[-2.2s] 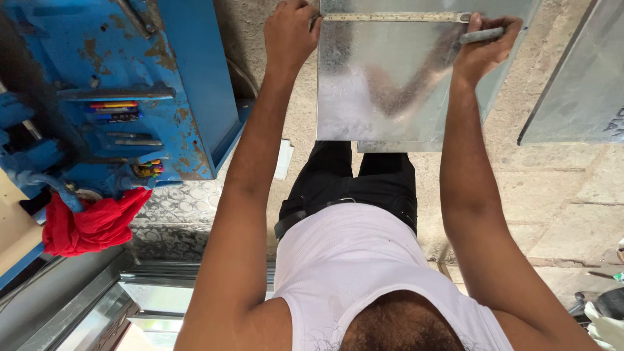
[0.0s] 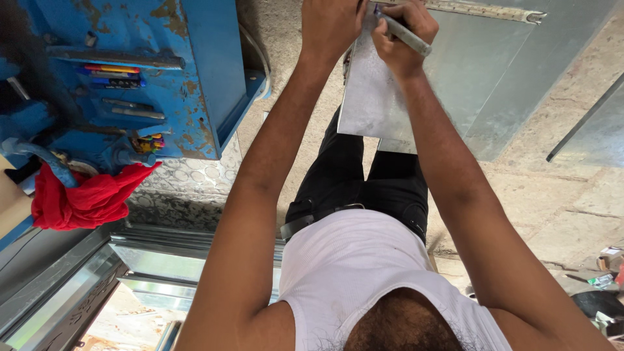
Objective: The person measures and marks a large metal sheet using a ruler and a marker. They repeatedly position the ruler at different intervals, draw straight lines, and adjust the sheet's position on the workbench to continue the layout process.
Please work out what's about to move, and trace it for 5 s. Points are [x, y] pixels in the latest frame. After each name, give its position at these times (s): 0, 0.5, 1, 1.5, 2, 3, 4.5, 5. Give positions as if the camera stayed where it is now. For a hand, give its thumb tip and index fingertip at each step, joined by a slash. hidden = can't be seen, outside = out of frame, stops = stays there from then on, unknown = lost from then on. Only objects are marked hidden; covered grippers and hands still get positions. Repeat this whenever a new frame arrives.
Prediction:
blue tape measure: hidden [459, 7] outside [283, 77] [330, 108] [351, 113] [511, 136] [497, 149]
gray marker pen: [404, 33] [414, 35] [451, 137] [479, 157] [461, 181] [599, 177] outside outside
plain galvanized metal sheet: [434, 73] [434, 73] [434, 73] [451, 39] [450, 32] [426, 14] outside outside
galvanized metal sheet with AM/NS India stamp: [597, 132] [597, 132] [597, 132] [597, 132] [597, 132] outside outside outside
right hand: [384, 17]/[387, 12] [391, 24]/[395, 18] [428, 120]/[429, 117] [476, 139]/[487, 126] [462, 169]/[471, 162] [607, 163]/outside outside outside

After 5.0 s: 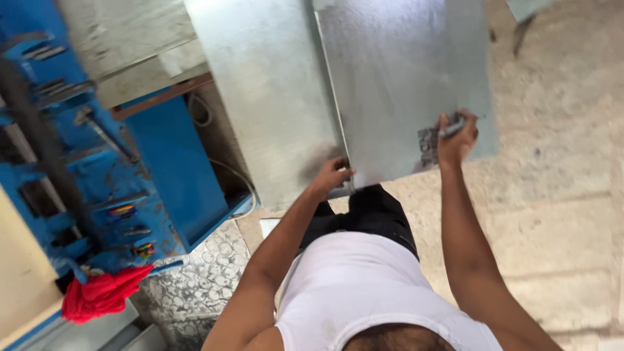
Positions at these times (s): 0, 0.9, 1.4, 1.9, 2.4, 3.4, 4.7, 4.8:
blue tape measure: [343, 172] [234, 191] [251, 188] [256, 206] [274, 160] [278, 123] [278, 105] [280, 107]
gray marker pen: [452, 127] [320, 174] [316, 199] [273, 204] [355, 136] [346, 105] [272, 135] [271, 137]
galvanized metal sheet with AM/NS India stamp: [408, 88] [284, 138] [281, 146] [282, 125] stops
left hand: [355, 169]/[354, 165] [243, 194]/[244, 189] [256, 194]/[255, 186] [264, 227]/[255, 187] [228, 177]/[225, 171] [238, 139]/[234, 135] [243, 126]/[241, 122] [244, 126]/[242, 123]
right hand: [444, 114]/[460, 112] [314, 170]/[321, 169] [308, 189]/[313, 188] [257, 206]/[263, 200] [335, 142]/[342, 131] [344, 95]/[346, 97] [259, 132]/[260, 129] [257, 133]/[258, 129]

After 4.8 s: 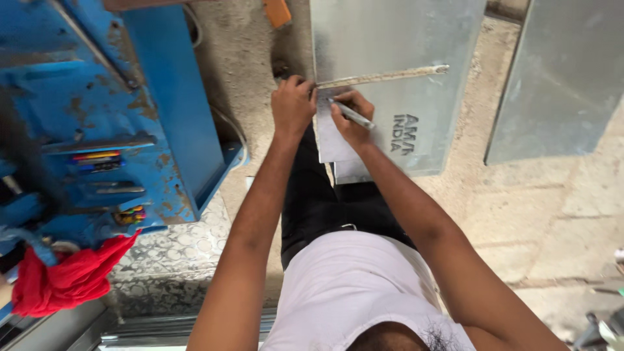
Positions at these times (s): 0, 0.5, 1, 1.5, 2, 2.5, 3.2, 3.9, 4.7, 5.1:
blue tape measure: [375, 78] [375, 81] [369, 83] [379, 83] [393, 76] [389, 81] [388, 86] [388, 88] [388, 89] [412, 87]
gray marker pen: [353, 114] [453, 94] [448, 91] [455, 100] [395, 121] [358, 109] [361, 112] [363, 113] [362, 112] [396, 156]
left hand: [316, 90]/[313, 85] [317, 93]/[314, 89] [316, 89]/[311, 87] [324, 92]/[320, 87] [333, 86]/[329, 81] [329, 93]/[325, 88] [330, 96]/[326, 93] [331, 97]/[326, 95] [331, 98]/[327, 96] [339, 103]/[334, 95]
right hand: [334, 104]/[337, 99] [449, 75]/[453, 71] [444, 70]/[445, 70] [452, 86]/[455, 82] [380, 104]/[377, 100] [342, 100]/[348, 97] [344, 102]/[350, 100] [345, 104]/[351, 103] [345, 104]/[351, 104] [377, 148]/[380, 147]

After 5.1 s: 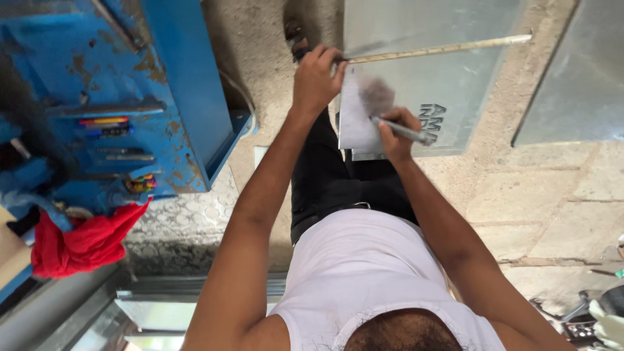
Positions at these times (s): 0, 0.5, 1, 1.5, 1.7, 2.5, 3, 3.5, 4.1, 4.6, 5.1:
blue tape measure: [429, 50] [303, 107] [390, 149] [451, 151] [481, 159] [510, 138] [503, 142] [505, 142] [473, 150] [356, 144] [327, 138]
gray marker pen: [403, 131] [464, 159] [531, 173] [541, 135] [540, 145] [514, 184] outside [590, 112] [561, 118] [443, 151] [439, 134]
galvanized metal sheet with AM/NS India stamp: [414, 76] [425, 69] [539, 66] [508, 178] stops
long galvanized metal sheet: [580, 78] [580, 78] [580, 78] [569, 108] [567, 104] outside outside outside outside [486, 55] [438, 69]
left hand: [344, 65]/[339, 56] [320, 109]/[306, 82] [397, 153]/[387, 128] [458, 155]/[452, 151] [503, 148]/[496, 146] [533, 133]/[523, 123] [519, 143]/[513, 124] [530, 138]/[516, 120] [495, 147]/[483, 130] [378, 135]/[368, 112] [344, 130]/[335, 104]
right hand: [383, 120]/[386, 119] [466, 139]/[470, 128] [541, 157]/[544, 155] [526, 127]/[557, 123] [545, 134]/[552, 134] [523, 175]/[527, 174] outside [585, 106]/[603, 100] [551, 116]/[572, 102] [440, 141]/[451, 126] [431, 132]/[442, 117]

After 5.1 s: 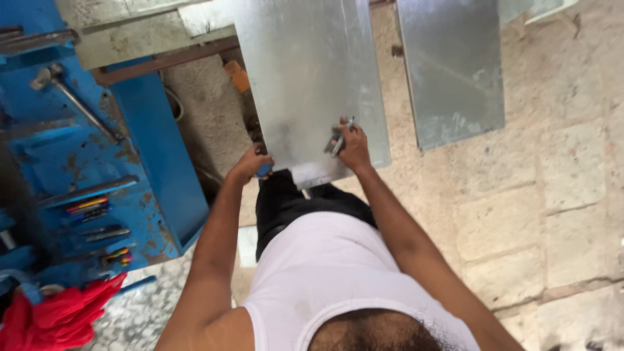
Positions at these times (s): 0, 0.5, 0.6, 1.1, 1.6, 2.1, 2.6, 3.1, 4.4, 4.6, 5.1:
blue tape measure: [263, 169] [287, 139] [290, 149] [295, 150] [294, 125] [304, 111] [298, 95] [296, 101] [296, 96] stops
gray marker pen: [341, 139] [313, 146] [302, 146] [310, 141] [319, 112] [361, 96] [374, 91] [370, 92] [291, 121] [279, 118] [281, 118]
long galvanized metal sheet: [304, 83] [263, 69] stops
left hand: [273, 156]/[265, 143] [288, 149]/[282, 116] [292, 155]/[290, 123] [295, 159]/[293, 120] [297, 135]/[293, 109] [276, 125]/[273, 110] [250, 108]/[247, 96] [246, 111]/[241, 107] [254, 112]/[246, 108] stops
right hand: [336, 140]/[337, 125] [299, 142]/[303, 133] [293, 144]/[294, 131] [299, 137]/[299, 127] [308, 108]/[313, 103] [353, 87]/[360, 84] [361, 92]/[373, 84] [367, 87]/[370, 85] [279, 113]/[276, 112] [267, 113]/[267, 109] [269, 114]/[269, 109]

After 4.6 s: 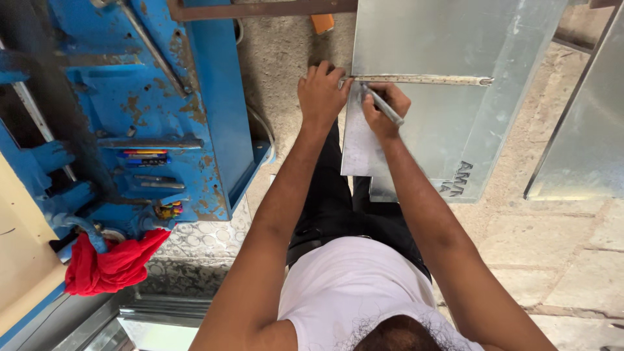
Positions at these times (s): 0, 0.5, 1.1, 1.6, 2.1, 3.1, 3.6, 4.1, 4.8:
blue tape measure: [414, 79] [417, 80] [421, 103] [436, 101] [435, 106] [435, 92] stops
gray marker pen: [382, 104] [383, 102] [409, 130] [523, 138] [516, 125] [516, 114] [516, 113] [512, 121] [405, 114]
long galvanized metal sheet: [421, 88] [421, 88] [421, 88] [421, 88] [466, 116] [435, 133] stops
left hand: [352, 82]/[343, 73] [352, 82]/[344, 74] [364, 102]/[355, 93] [375, 104]/[367, 95] [376, 109]/[368, 101] [376, 92]/[369, 85] stops
right hand: [370, 92]/[372, 86] [370, 91]/[372, 85] [399, 119]/[398, 113] [515, 122]/[530, 118] [506, 111]/[518, 110] [506, 96]/[520, 101] [507, 92]/[526, 95] [514, 109]/[501, 104] [392, 100]/[396, 99]

